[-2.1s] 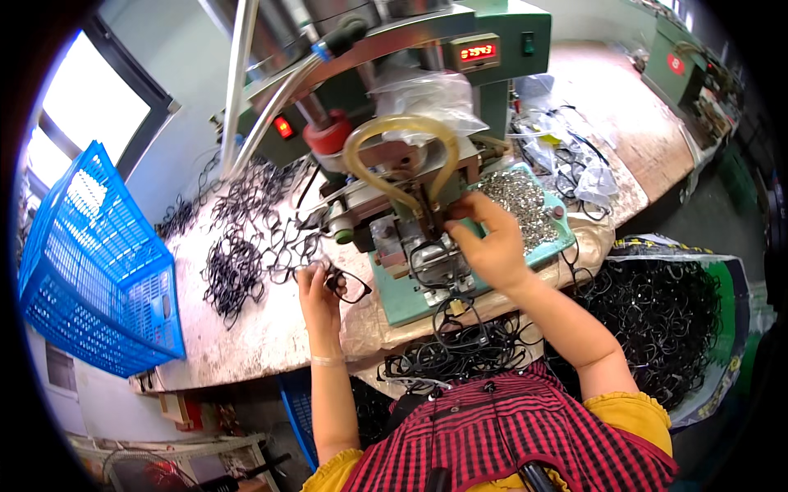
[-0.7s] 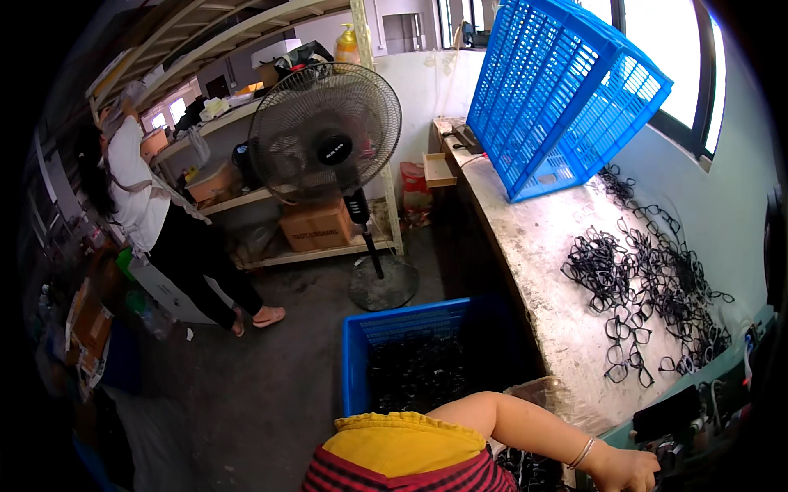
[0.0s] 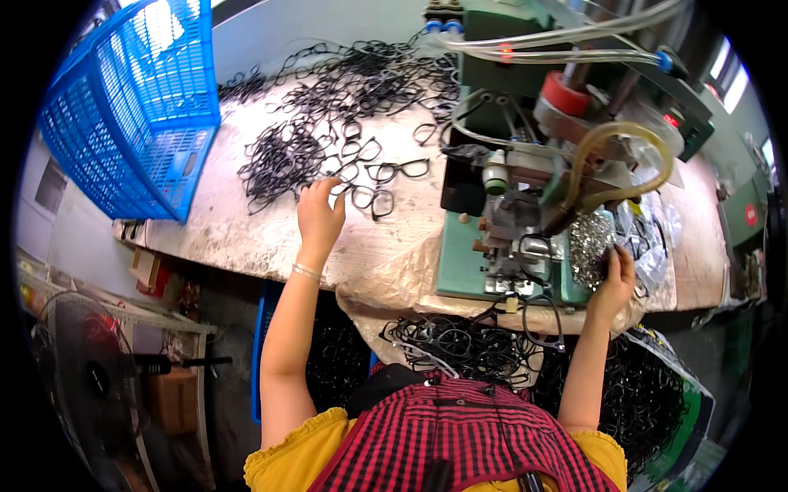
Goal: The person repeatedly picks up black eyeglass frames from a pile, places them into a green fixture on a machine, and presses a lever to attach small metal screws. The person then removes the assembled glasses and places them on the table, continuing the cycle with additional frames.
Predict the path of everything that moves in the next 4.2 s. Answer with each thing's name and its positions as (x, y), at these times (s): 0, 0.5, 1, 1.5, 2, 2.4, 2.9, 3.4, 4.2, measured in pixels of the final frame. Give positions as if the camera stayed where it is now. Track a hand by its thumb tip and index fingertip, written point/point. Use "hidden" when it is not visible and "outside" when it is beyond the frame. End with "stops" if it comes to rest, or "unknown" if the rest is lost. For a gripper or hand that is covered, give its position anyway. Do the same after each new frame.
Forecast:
black eyeglass frame: hidden (340, 180) (381, 212) (492, 175) (516, 230) (527, 262) (537, 292) stops
black eyeglass frame: hidden hidden hidden hidden hidden hidden hidden (334, 183) (384, 195)
left hand: (339, 196)/(337, 183) (336, 199)/(336, 183) (364, 202)/(374, 199) (477, 185)/(491, 179) (543, 301)/(550, 295) (536, 299)/(546, 296) (384, 216)/(381, 195) (332, 178)/(337, 178) (381, 191)/(391, 182)
right hand: (613, 254)/(615, 246) (606, 289)/(609, 284) (567, 239)/(572, 231) (547, 243)/(567, 213) (602, 264)/(612, 255) (603, 251)/(611, 243) (606, 258)/(607, 251) (607, 278)/(609, 272) (549, 231)/(567, 212)

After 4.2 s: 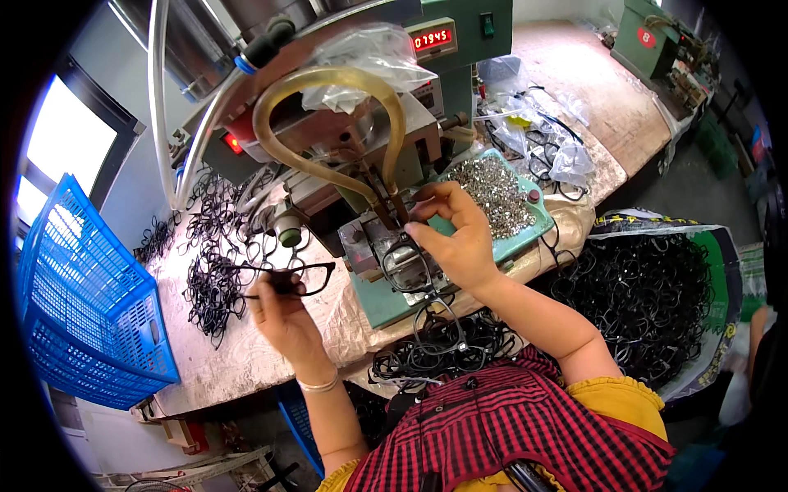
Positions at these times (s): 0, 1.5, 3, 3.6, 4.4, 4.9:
black eyeglass frame: (283, 279) (429, 290) hidden hidden hidden hidden
black eyeglass frame: hidden (276, 238) (386, 328) (418, 291) stops
black eyeglass frame: hidden hidden hidden hidden (273, 256) (299, 276)
left hand: (262, 290)/(267, 277) (289, 243)/(274, 238) (392, 307)/(396, 300) (420, 321)/(418, 306) (288, 276)/(287, 277) (289, 278)/(293, 277)
right hand: (412, 227)/(419, 198) (485, 194)/(485, 187) (456, 217)/(452, 189) (487, 200)/(491, 191) (536, 223)/(537, 214) (420, 228)/(423, 203)

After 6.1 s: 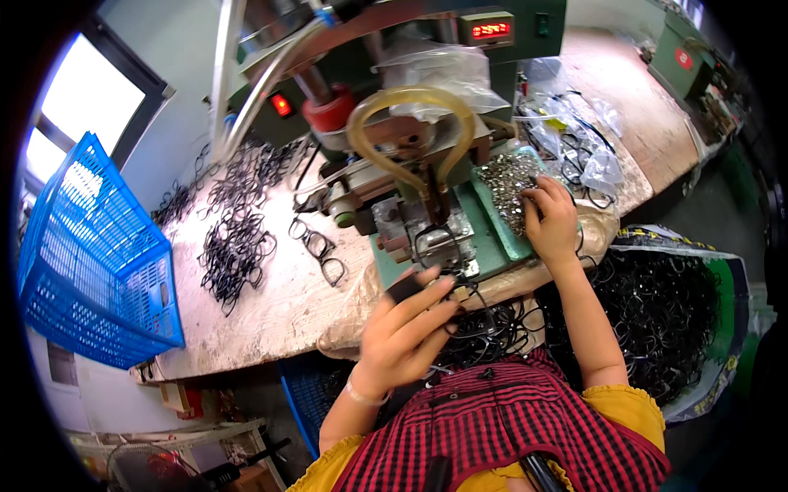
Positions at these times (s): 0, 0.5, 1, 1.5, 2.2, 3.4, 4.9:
black eyeglass frame: (308, 236) (301, 230) (285, 241) (326, 262) (445, 281) (456, 279) hidden
black eyeglass frame: (326, 260) (326, 260) (326, 260) (326, 260) (326, 260) hidden (486, 280)
heap of black eyeglass frames: (235, 255) (235, 255) (235, 255) (235, 255) (235, 255) (237, 250) (296, 239)
left hand: (438, 318)/(446, 305) (307, 236)/(309, 223) (276, 234)/(282, 230) (311, 252)/(337, 257) (452, 256)/(467, 275) (208, 258)/(214, 258) (416, 283)/(426, 262)
right hand: (531, 201)/(531, 193) (521, 200)/(521, 191) (513, 226)/(514, 216) (452, 213)/(464, 176) (523, 208)/(527, 197) (554, 214)/(554, 204) (539, 197)/(543, 192)

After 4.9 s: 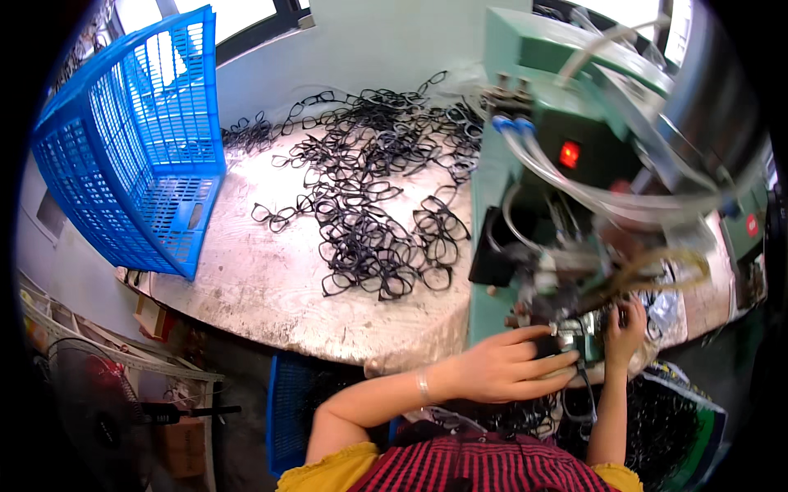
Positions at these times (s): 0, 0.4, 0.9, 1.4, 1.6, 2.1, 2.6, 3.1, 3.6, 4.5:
black eyeglass frame: (581, 375) hidden hidden hidden (542, 360) hidden hidden hidden hidden hidden
black eyeglass frame: (272, 216) (272, 216) (272, 216) (288, 275) (342, 268) (541, 280) (571, 361) (564, 366) stops
bunch of black eyeglass frames: (511, 416) (511, 416) (511, 416) (511, 416) (511, 416) (511, 416) (511, 416) (483, 406) (432, 406) (504, 425)
left hand: (522, 357)/(543, 343) (310, 139)/(291, 136) (326, 175)/(332, 161) (288, 285)/(286, 275) (345, 260)/(341, 267) (541, 302)/(554, 289) (561, 369)/(578, 365) (552, 430)/(559, 417) (447, 446)/(439, 432) (361, 208)/(365, 209)
right hand: (615, 311)/(620, 307) (627, 333)/(635, 327) (634, 329)/(640, 323) (606, 319)/(615, 306) (581, 309)/(602, 282) (584, 317)/(597, 281) (605, 316)/(613, 308) (617, 303)/(620, 296) (616, 292)/(618, 286) (581, 309)/(596, 277)

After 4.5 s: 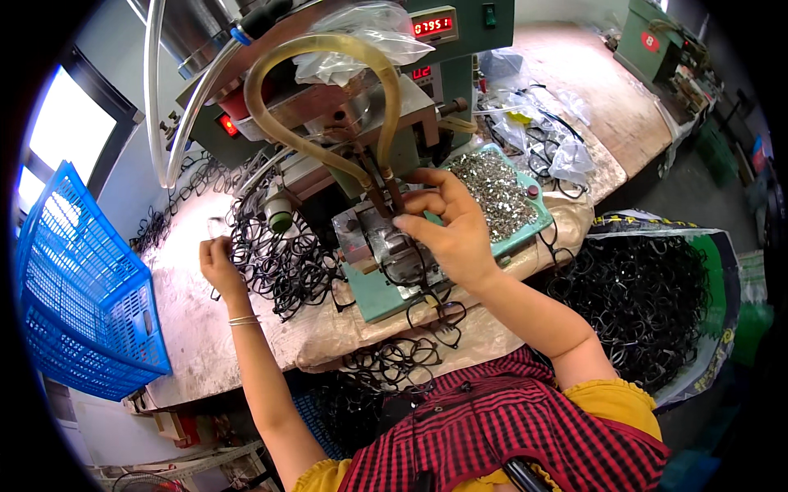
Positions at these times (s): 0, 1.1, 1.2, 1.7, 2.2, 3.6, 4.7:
black eyeglass frame: (222, 236) (417, 286) (417, 286) (417, 286) (417, 286) hidden hidden
black eyeglass frame: hidden hidden hidden hidden (270, 241) (424, 283) (417, 288)
left hand: (225, 241)/(229, 239) (401, 330)/(391, 314) (336, 347)/(322, 339) (293, 251)/(290, 249) (276, 246)/(276, 235) (409, 287)/(437, 303) (228, 256)/(229, 250)
right hand: (404, 219)/(410, 179) (493, 185)/(491, 177) (523, 188)/(519, 181) (478, 184)/(477, 176) (423, 214)/(424, 194) (480, 194)/(479, 184) (478, 218)/(478, 208)

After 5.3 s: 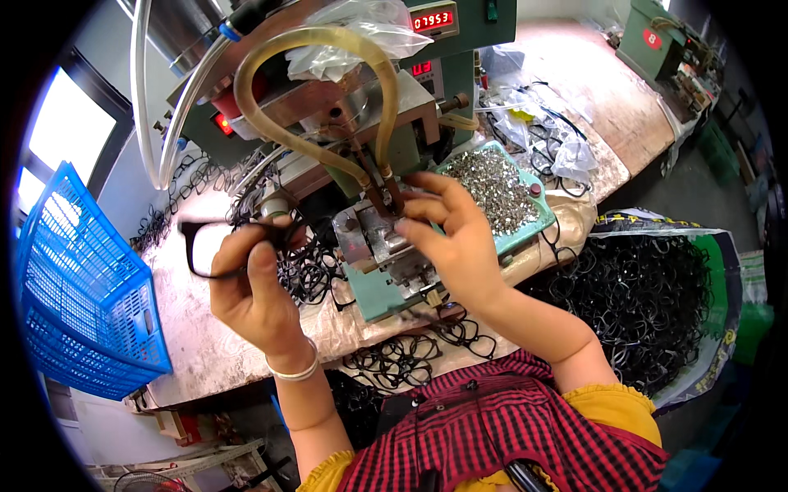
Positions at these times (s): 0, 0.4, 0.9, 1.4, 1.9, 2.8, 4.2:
black eyeglass frame: (240, 241) (418, 282) (419, 286) (419, 286) (419, 286) hidden hidden
black eyeglass frame: hidden hidden hidden (268, 258) (231, 248) (420, 283) (418, 287)
left hand: (271, 255)/(267, 240) (424, 298)/(425, 285) (373, 355)/(349, 336) (278, 260)/(274, 255) (229, 247)/(236, 255) (426, 299)/(421, 287) (232, 255)/(241, 265)
right hand: (402, 227)/(409, 181) (487, 205)/(491, 190) (505, 189)/(504, 185) (495, 192)/(492, 183) (457, 217)/(453, 204) (473, 203)/(474, 186) (532, 220)/(532, 211)

